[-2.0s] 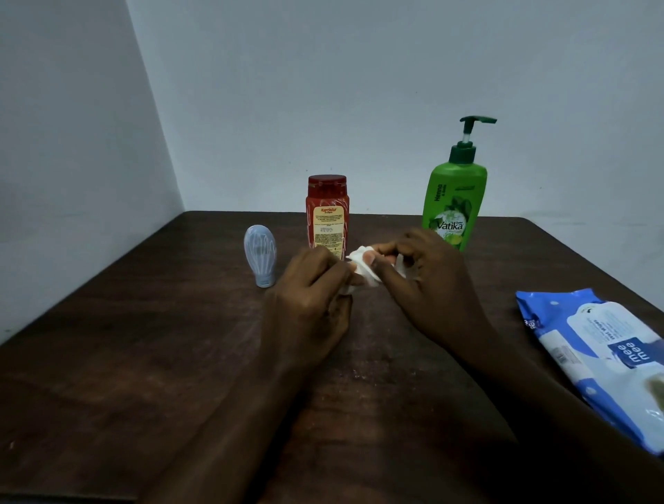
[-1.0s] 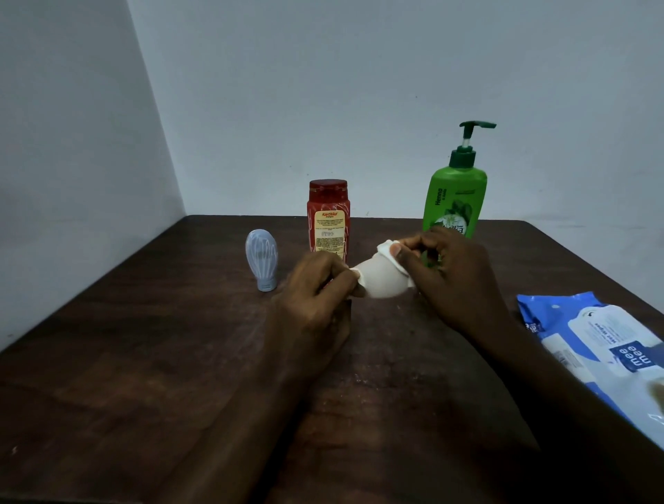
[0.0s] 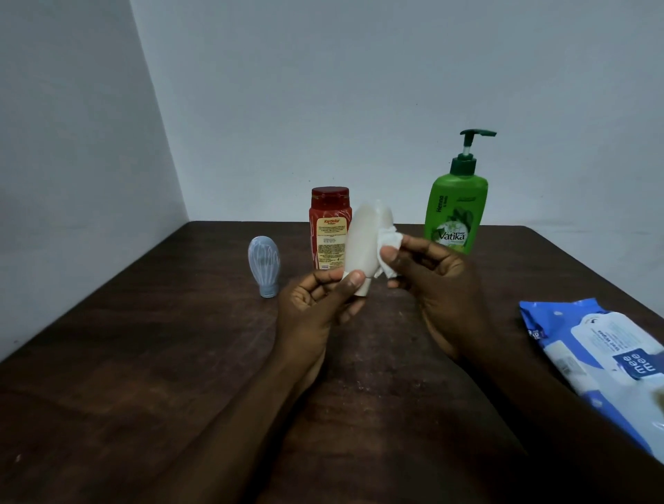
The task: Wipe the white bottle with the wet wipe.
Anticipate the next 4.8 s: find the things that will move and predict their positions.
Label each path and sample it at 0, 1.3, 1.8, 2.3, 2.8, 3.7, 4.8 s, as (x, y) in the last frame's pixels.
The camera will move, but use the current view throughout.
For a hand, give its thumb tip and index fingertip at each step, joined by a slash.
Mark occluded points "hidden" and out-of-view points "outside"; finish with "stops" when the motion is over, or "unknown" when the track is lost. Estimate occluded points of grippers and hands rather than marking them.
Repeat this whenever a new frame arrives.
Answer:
small white squeeze bottle: (365, 244) (376, 244) (385, 271) (370, 282) (377, 277) (387, 243) (368, 246)
crumpled white wet wipe: (388, 249) (357, 279) (389, 215) (384, 259) (396, 249) (398, 273) (391, 267)
left hand: (356, 278)/(352, 269) (360, 281)/(384, 268) (363, 280)/(387, 273) (353, 275)/(376, 266) (355, 276)/(380, 269) (359, 273)/(368, 259) (365, 280)/(373, 265)
right hand: (391, 256)/(388, 239) (378, 290)/(361, 268) (404, 208)/(391, 202) (390, 256)/(378, 243) (407, 251)/(392, 242) (402, 265)/(402, 254) (398, 274)/(397, 261)

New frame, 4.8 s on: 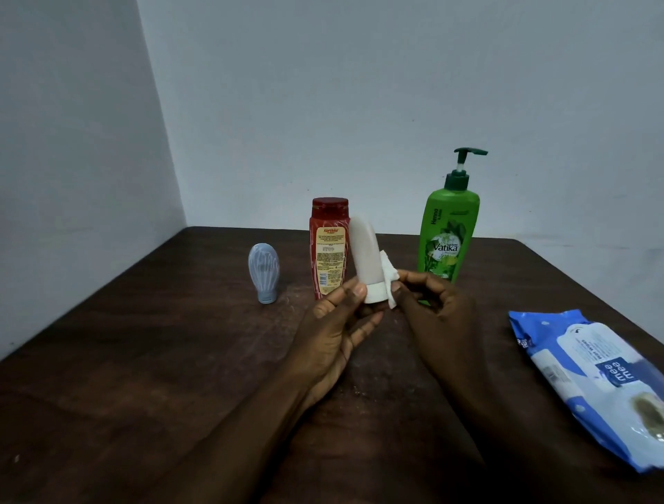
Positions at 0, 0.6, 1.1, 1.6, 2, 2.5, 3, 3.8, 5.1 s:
small white squeeze bottle: (366, 257) (356, 259) (360, 267) (364, 263) (361, 261) (369, 266) (371, 271) (360, 276) (383, 272)
crumpled white wet wipe: (388, 277) (372, 285) (382, 282) (378, 285) (377, 282) (383, 284) (381, 253) (388, 327) (396, 315)
left hand: (362, 289)/(370, 275) (364, 290)/(376, 281) (358, 288)/(369, 276) (374, 298)/(380, 287) (368, 292)/(382, 281) (371, 298)/(386, 289) (373, 297)/(386, 291) (374, 308)/(350, 294) (376, 291)/(371, 281)
right hand: (394, 284)/(393, 272) (377, 296)/(380, 280) (385, 290)/(387, 278) (382, 298)/(383, 280) (386, 294)/(386, 276) (388, 291)/(391, 275) (390, 253)/(387, 240) (370, 305)/(373, 306) (382, 294)/(388, 295)

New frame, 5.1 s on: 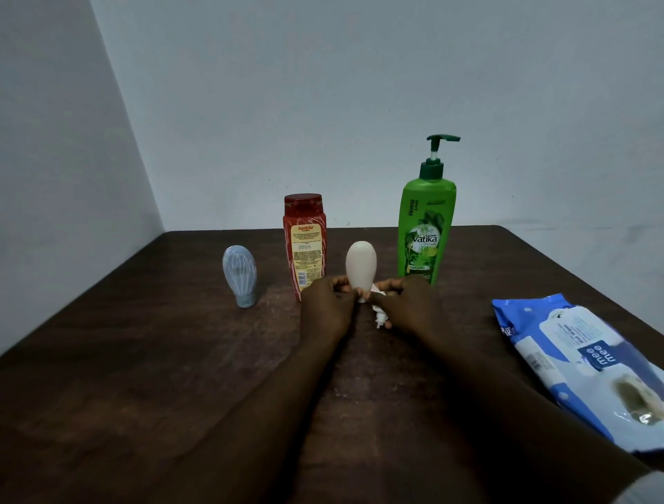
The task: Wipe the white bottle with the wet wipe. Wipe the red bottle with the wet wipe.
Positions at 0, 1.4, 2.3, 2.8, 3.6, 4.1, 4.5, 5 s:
crumpled white wet wipe: (379, 311) (374, 306) (367, 284) (347, 281) (318, 289) (337, 369) (318, 295) (299, 257)
red shampoo bottle: (306, 245) (306, 245) (311, 279) (312, 297) (316, 299) (316, 298) (321, 299) (322, 299)
left hand: (357, 288)/(352, 278) (305, 231)/(286, 219) (311, 219)/(310, 220) (300, 234)/(307, 248) (295, 238)/(310, 248) (296, 239)/(310, 251) (287, 236)/(321, 243) (281, 237)/(314, 236)
right hand: (363, 290)/(370, 291) (363, 297)/(367, 289) (365, 280)/(368, 264) (356, 275)/(351, 267) (325, 285)/(316, 274) (344, 369)/(327, 351) (322, 289)/(316, 275) (306, 249)/(299, 240)

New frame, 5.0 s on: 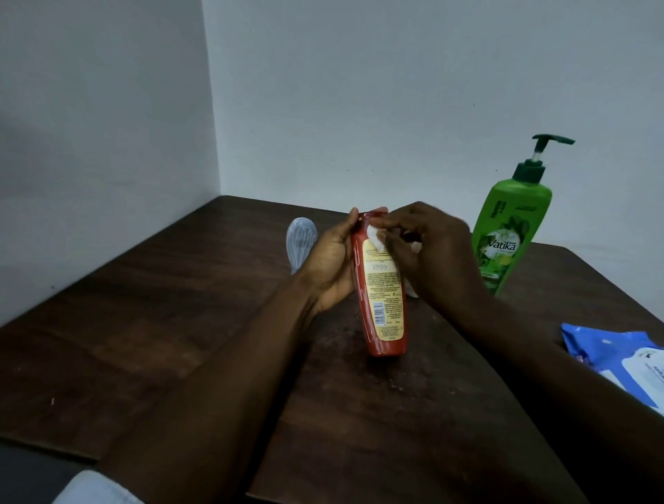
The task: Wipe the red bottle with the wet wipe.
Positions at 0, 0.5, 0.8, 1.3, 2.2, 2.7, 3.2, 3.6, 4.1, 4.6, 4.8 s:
crumpled white wet wipe: (376, 238) (381, 365) (380, 365) (363, 234) (376, 358) (366, 285) (365, 287) (386, 369) (419, 325) (390, 295) (382, 250)
left hand: (357, 214)/(387, 220) (355, 214)/(385, 218) (356, 212)/(386, 217) (361, 214)/(395, 221) (357, 216)/(384, 216) (358, 214)/(386, 214) (356, 214)/(384, 216) (353, 217)/(382, 218) (352, 217)/(376, 216) (371, 212)/(386, 211) (376, 209)/(389, 205)
right hand: (384, 231)/(378, 220) (385, 377)/(372, 354) (388, 380)/(375, 356) (372, 228)/(364, 218) (388, 376)/(372, 346) (378, 283)/(363, 270) (375, 285)/(362, 272) (391, 361)/(370, 379) (429, 324)/(415, 309) (388, 300)/(382, 279) (380, 249)/(374, 231)

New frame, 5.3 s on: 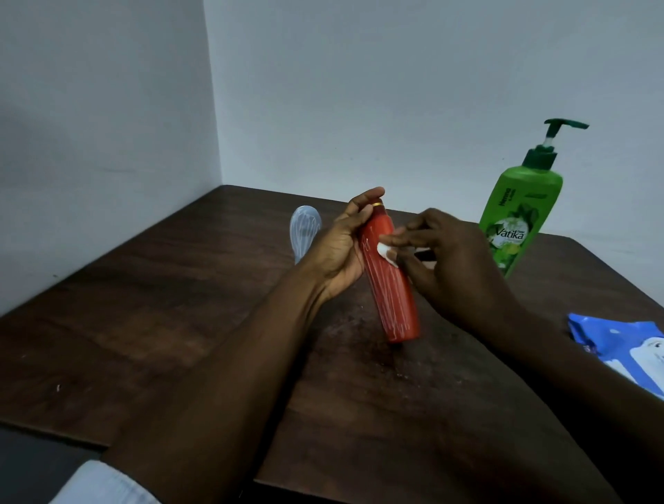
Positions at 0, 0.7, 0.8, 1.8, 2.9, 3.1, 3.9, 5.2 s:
crumpled white wet wipe: (387, 253) (413, 323) (409, 300) (404, 318) (380, 229) (386, 280) (395, 327) (390, 363)
left hand: (376, 210)/(387, 194) (377, 212)/(381, 199) (378, 210)/(382, 198) (379, 211)/(383, 200) (375, 212)/(383, 202) (375, 214)/(381, 205) (368, 201)/(388, 206) (360, 202)/(385, 205)
right hand: (391, 249)/(385, 234) (418, 327)/(408, 306) (414, 302)/(404, 284) (412, 320)/(401, 301) (384, 226)/(381, 216) (393, 279)/(384, 266) (404, 327)/(391, 309) (392, 371)/(376, 376)

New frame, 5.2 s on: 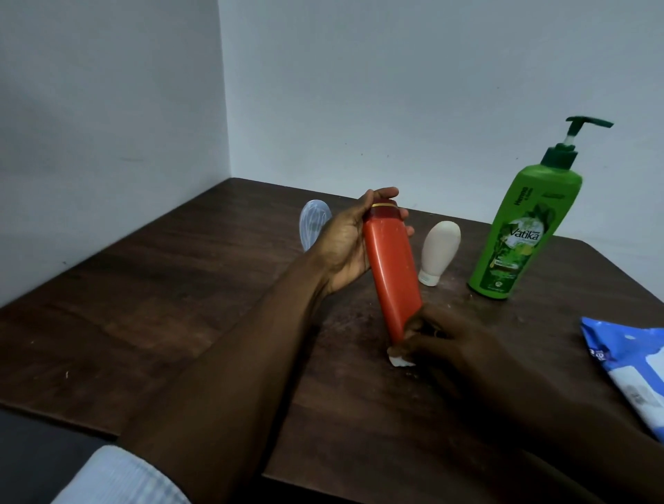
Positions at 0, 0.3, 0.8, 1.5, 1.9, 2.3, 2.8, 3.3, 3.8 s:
crumpled white wet wipe: (400, 360) (385, 313) (375, 222) (413, 218) (371, 234) (408, 221) (420, 330) (403, 211) (408, 331)
left hand: (373, 195)/(399, 200) (371, 191)/(402, 195) (373, 193)/(402, 190) (372, 189)/(402, 185) (373, 193)/(403, 192) (370, 193)/(401, 190) (364, 192)/(395, 192) (367, 191)/(399, 197) (359, 187)/(401, 199)
right hand: (402, 367)/(386, 372) (392, 312)/(382, 303) (387, 218)/(382, 206) (420, 215)/(418, 208) (374, 242)/(375, 222) (407, 227)/(410, 213) (417, 339)/(415, 323) (403, 209)/(409, 202) (407, 335)/(403, 316)

